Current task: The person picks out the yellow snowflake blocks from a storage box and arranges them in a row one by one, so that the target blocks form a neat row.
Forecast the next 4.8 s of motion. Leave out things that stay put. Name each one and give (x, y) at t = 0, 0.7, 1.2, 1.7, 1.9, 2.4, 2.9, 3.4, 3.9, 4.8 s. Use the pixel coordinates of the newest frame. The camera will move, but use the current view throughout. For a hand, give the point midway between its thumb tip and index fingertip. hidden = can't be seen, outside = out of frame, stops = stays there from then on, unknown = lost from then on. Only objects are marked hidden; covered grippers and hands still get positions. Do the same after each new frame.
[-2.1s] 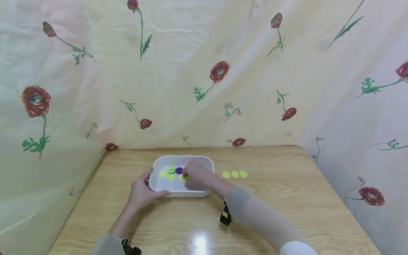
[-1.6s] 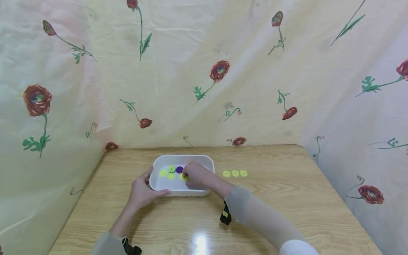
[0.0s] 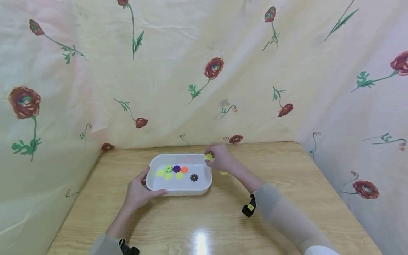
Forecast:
yellow snowflake block: (209, 157) (234, 151) (241, 153) (246, 158) (247, 160) (248, 165) (248, 169) stops
right hand: (212, 159) (237, 151) (245, 154) (251, 158) (251, 161) (252, 166) (253, 169) (253, 170) (252, 167) (225, 150)

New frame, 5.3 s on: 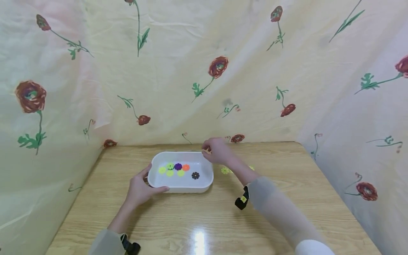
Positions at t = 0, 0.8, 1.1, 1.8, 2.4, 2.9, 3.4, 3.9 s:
yellow snowflake block: (181, 173) (181, 173) (181, 173) (181, 173) (181, 174) (181, 172) (184, 173) (191, 163)
right hand: (209, 151) (195, 161) (191, 165) (186, 175) (187, 178) (190, 178) (190, 177) (195, 164)

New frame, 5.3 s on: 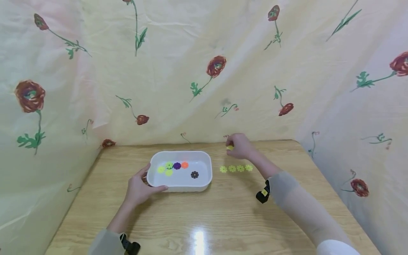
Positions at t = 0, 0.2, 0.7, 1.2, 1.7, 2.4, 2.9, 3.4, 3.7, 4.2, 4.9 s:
yellow snowflake block: (229, 148) (234, 149) (242, 153) (252, 158) (256, 163) (256, 166) (256, 164) (256, 165) stops
right hand: (235, 149) (239, 150) (247, 155) (257, 159) (262, 165) (261, 167) (259, 163) (240, 150) (224, 146) (205, 148) (183, 157)

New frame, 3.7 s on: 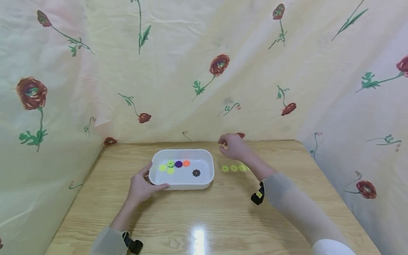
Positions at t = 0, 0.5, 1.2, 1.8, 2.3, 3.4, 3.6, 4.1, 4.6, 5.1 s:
yellow snowflake block: (171, 164) (171, 164) (171, 164) (171, 164) (169, 164) (170, 164) (174, 160) (190, 151) (212, 146) (228, 147)
right hand: (226, 146) (207, 147) (185, 155) (178, 160) (176, 165) (177, 165) (179, 161) (195, 152) (218, 147) (234, 148)

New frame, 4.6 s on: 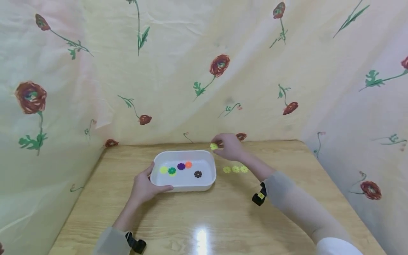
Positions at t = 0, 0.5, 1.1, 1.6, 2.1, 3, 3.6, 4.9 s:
yellow snowflake block: (214, 147) (230, 147) (248, 150) (258, 153) (265, 160) (269, 166) stops
right hand: (219, 147) (236, 148) (253, 150) (263, 155) (271, 160) (275, 167) (276, 169) (248, 150)

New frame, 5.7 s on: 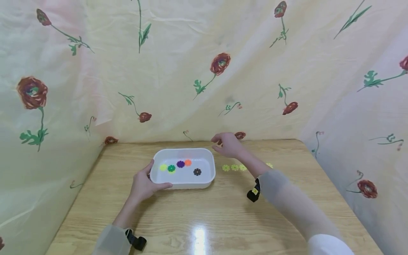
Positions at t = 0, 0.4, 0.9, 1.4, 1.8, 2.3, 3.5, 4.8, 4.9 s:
yellow snowflake block: (163, 167) (163, 167) (163, 167) (163, 167) (163, 167) (162, 167) hidden (189, 149) (194, 147)
right hand: (219, 145) (206, 147) (189, 152) (173, 159) (171, 163) (168, 168) (169, 168) (193, 151) (197, 150)

